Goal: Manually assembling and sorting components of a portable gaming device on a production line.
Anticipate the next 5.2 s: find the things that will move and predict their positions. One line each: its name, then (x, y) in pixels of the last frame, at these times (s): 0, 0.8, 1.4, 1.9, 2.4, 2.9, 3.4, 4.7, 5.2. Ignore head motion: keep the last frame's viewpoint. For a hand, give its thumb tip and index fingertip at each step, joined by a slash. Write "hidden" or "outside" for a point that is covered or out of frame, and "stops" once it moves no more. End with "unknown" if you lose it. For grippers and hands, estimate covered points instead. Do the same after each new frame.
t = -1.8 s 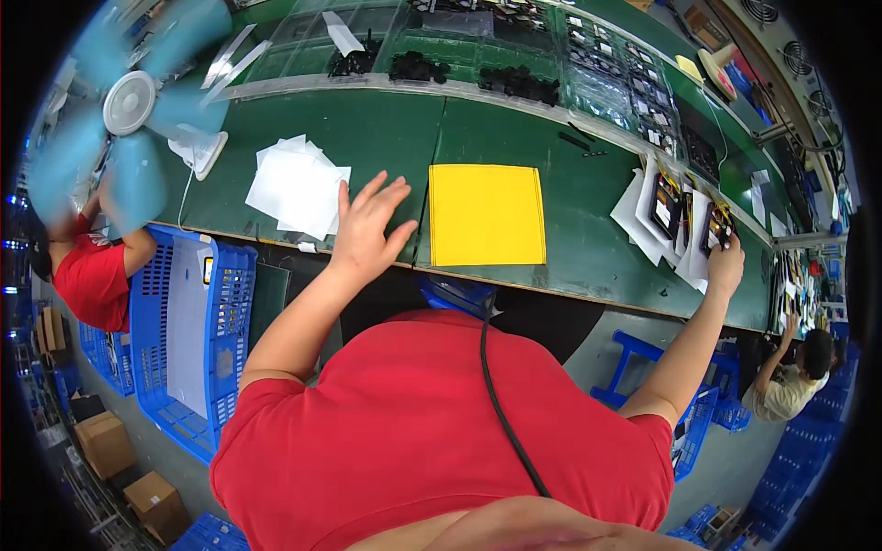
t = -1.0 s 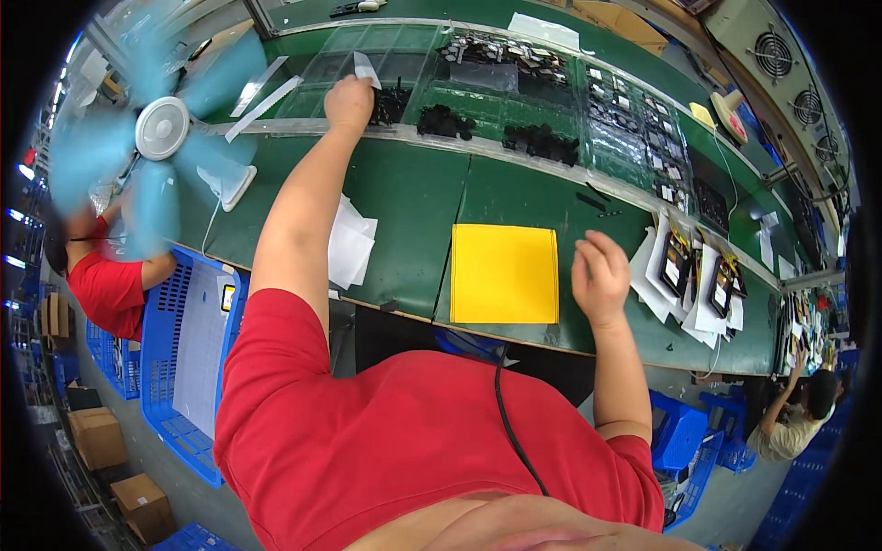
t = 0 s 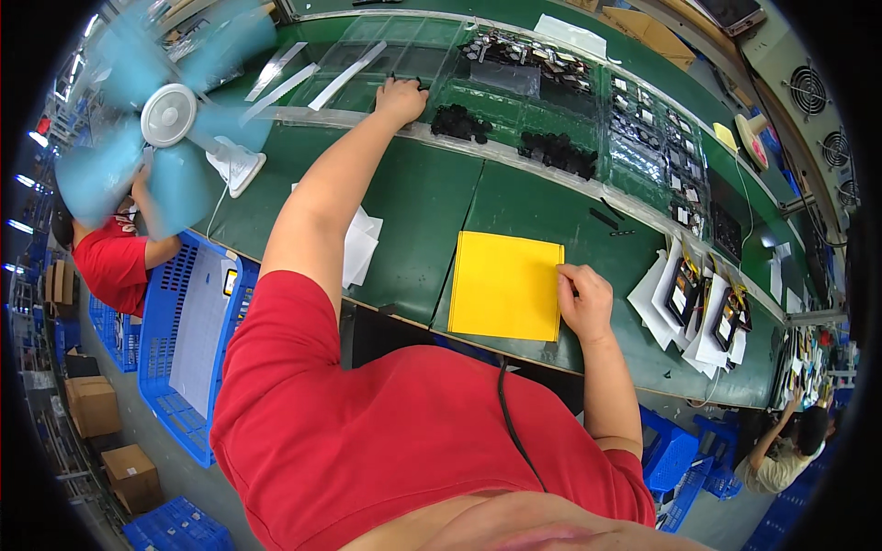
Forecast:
bunch of black plastic strips: (408, 88) (391, 110) (398, 100) (402, 92) (515, 212) (526, 224) (513, 220) stops
thin black plastic strip: (623, 233) (623, 233) (623, 233) (623, 233) (623, 233) (596, 223) (603, 221) (600, 235) (600, 235)
left hand: (419, 96)/(411, 80) (401, 118)/(421, 91) (397, 96)/(400, 84) (414, 90)/(415, 78) (517, 209)/(524, 193) (519, 231)/(539, 201) (523, 228)/(535, 194) (508, 202)/(507, 181) (504, 204)/(503, 185)
right hand: (564, 276)/(563, 272) (551, 278)/(551, 273) (549, 279)/(549, 274) (580, 263)/(580, 254) (611, 242)/(613, 239) (590, 236)/(592, 221) (602, 232)/(600, 216) (603, 233)/(609, 221) (607, 223)/(609, 216)

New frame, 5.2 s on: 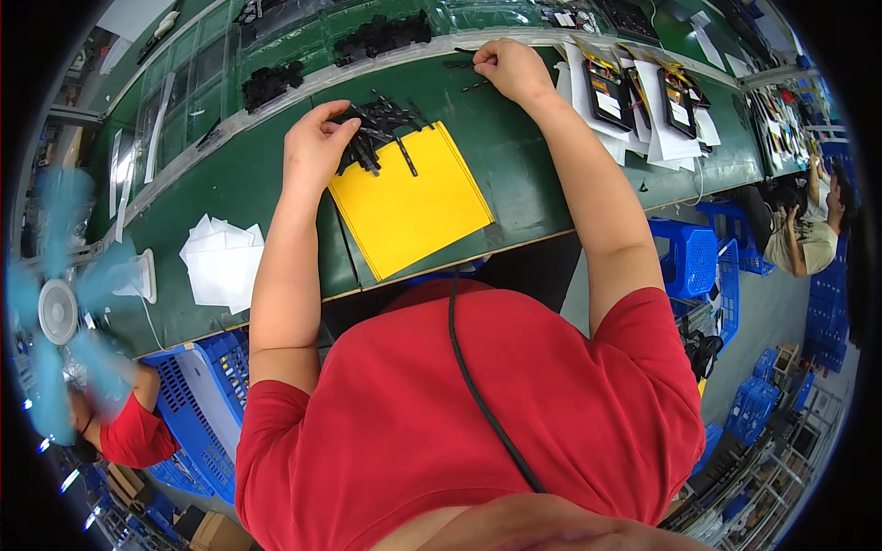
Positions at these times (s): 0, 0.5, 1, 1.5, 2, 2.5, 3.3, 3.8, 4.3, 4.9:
thin black plastic strip: hidden hidden hidden hidden hidden hidden (361, 95) (370, 92) (374, 98) (413, 69)
right hand: (481, 69)/(481, 62) (472, 71)/(473, 65) (482, 57)/(474, 51) (487, 47)/(470, 44) (482, 56)/(477, 48) (481, 85)/(478, 45) (370, 105)/(364, 85) (382, 78)/(378, 78) (388, 85)/(385, 88) (418, 74)/(414, 67)

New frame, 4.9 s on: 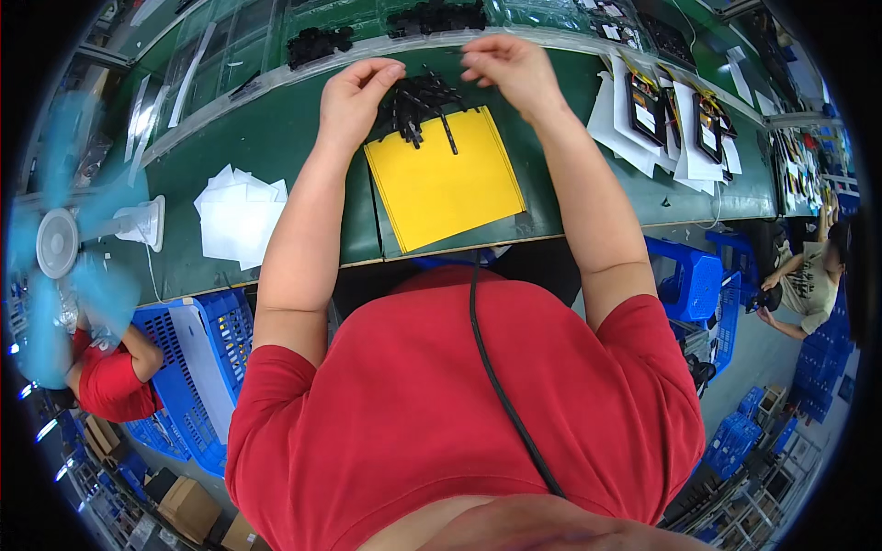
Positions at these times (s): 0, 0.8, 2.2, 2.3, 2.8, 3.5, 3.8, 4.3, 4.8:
thin black plastic strip: hidden (428, 88) (434, 88) (438, 91) (512, 43) hidden hidden hidden hidden
left hand: (398, 72)/(399, 68) (406, 95)/(403, 78) (428, 95)/(426, 73) (427, 90)/(423, 72) (444, 128)/(458, 118) (443, 107)/(444, 98) (433, 96)/(428, 87) (409, 89)/(404, 75) (416, 100)/(414, 86)
right hand: (469, 58)/(465, 51) (474, 92)/(477, 89) (438, 101)/(427, 83) (438, 97)/(425, 78) (512, 46)/(512, 35) (487, 57)/(491, 49) (467, 81)/(464, 74) (452, 81)/(458, 73) (446, 80)/(449, 70)

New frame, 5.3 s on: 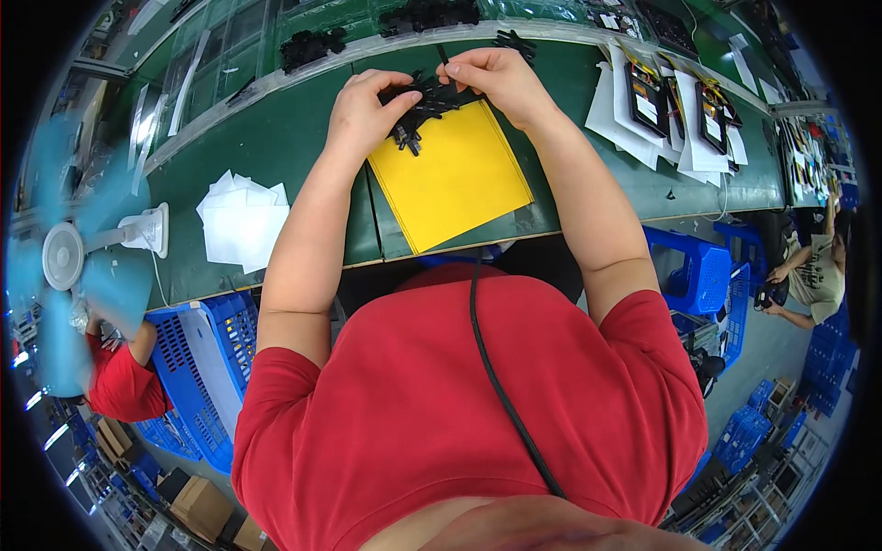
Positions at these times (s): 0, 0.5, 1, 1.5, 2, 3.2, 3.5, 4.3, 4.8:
thin black plastic strip: (445, 63) (501, 33) hidden hidden hidden hidden hidden hidden hidden
left hand: (414, 96)/(405, 82) (414, 106)/(407, 92) (417, 104)/(408, 88) (413, 108)/(403, 97) (406, 89)/(400, 88) (400, 78)/(401, 71) (414, 84)/(416, 78) (416, 89)/(419, 85) (414, 73)/(420, 65)
right hand: (448, 69)/(439, 71) (492, 60)/(496, 51) (467, 81)/(472, 75) (510, 55)/(513, 47) (459, 70)/(461, 63) (516, 50)/(516, 45) (455, 75)/(452, 57) (443, 83)/(437, 76) (468, 56)/(462, 55)

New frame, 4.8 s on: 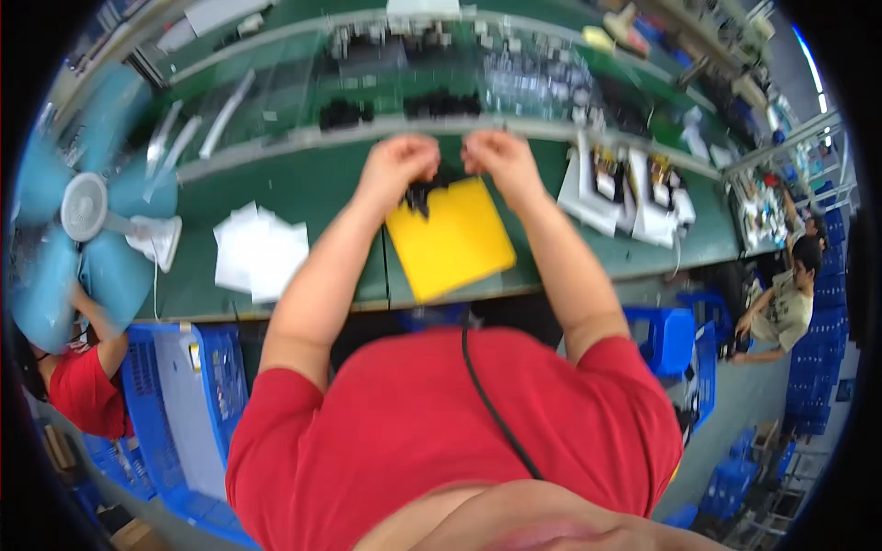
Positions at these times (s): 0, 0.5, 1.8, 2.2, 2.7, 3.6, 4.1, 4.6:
clear plastic bag with label: hidden hidden outside (790, 59) (803, 110) hidden hidden hidden
left hand: (430, 153)/(433, 148) (423, 147)/(427, 147) (422, 157)/(420, 155) (395, 151)/(395, 149) (391, 150)/(391, 151) (393, 157)/(392, 156) (395, 154)/(394, 153) (395, 147)/(395, 147)
right hand: (470, 145)/(465, 144) (492, 89)/(498, 79) unknown

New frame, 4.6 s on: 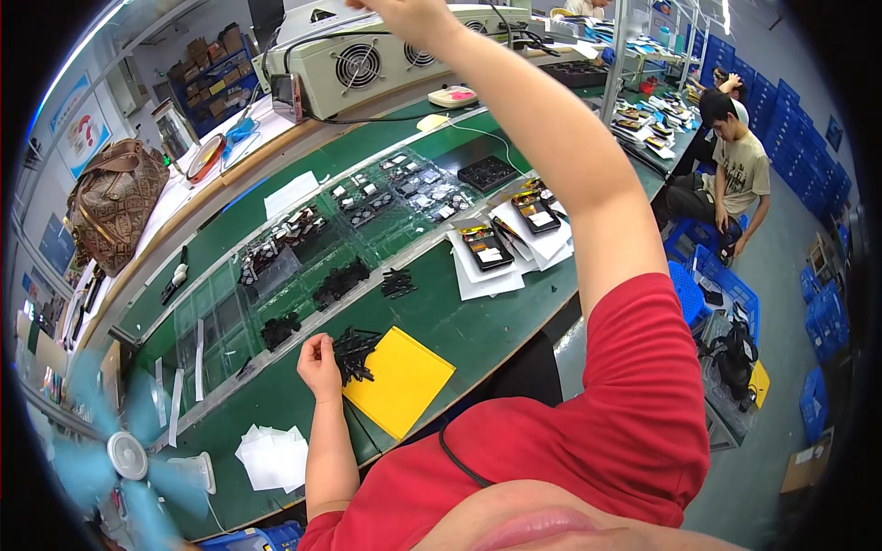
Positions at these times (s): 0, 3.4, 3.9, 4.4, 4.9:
thin black plastic strip: hidden hidden hidden (350, 340) (335, 331)

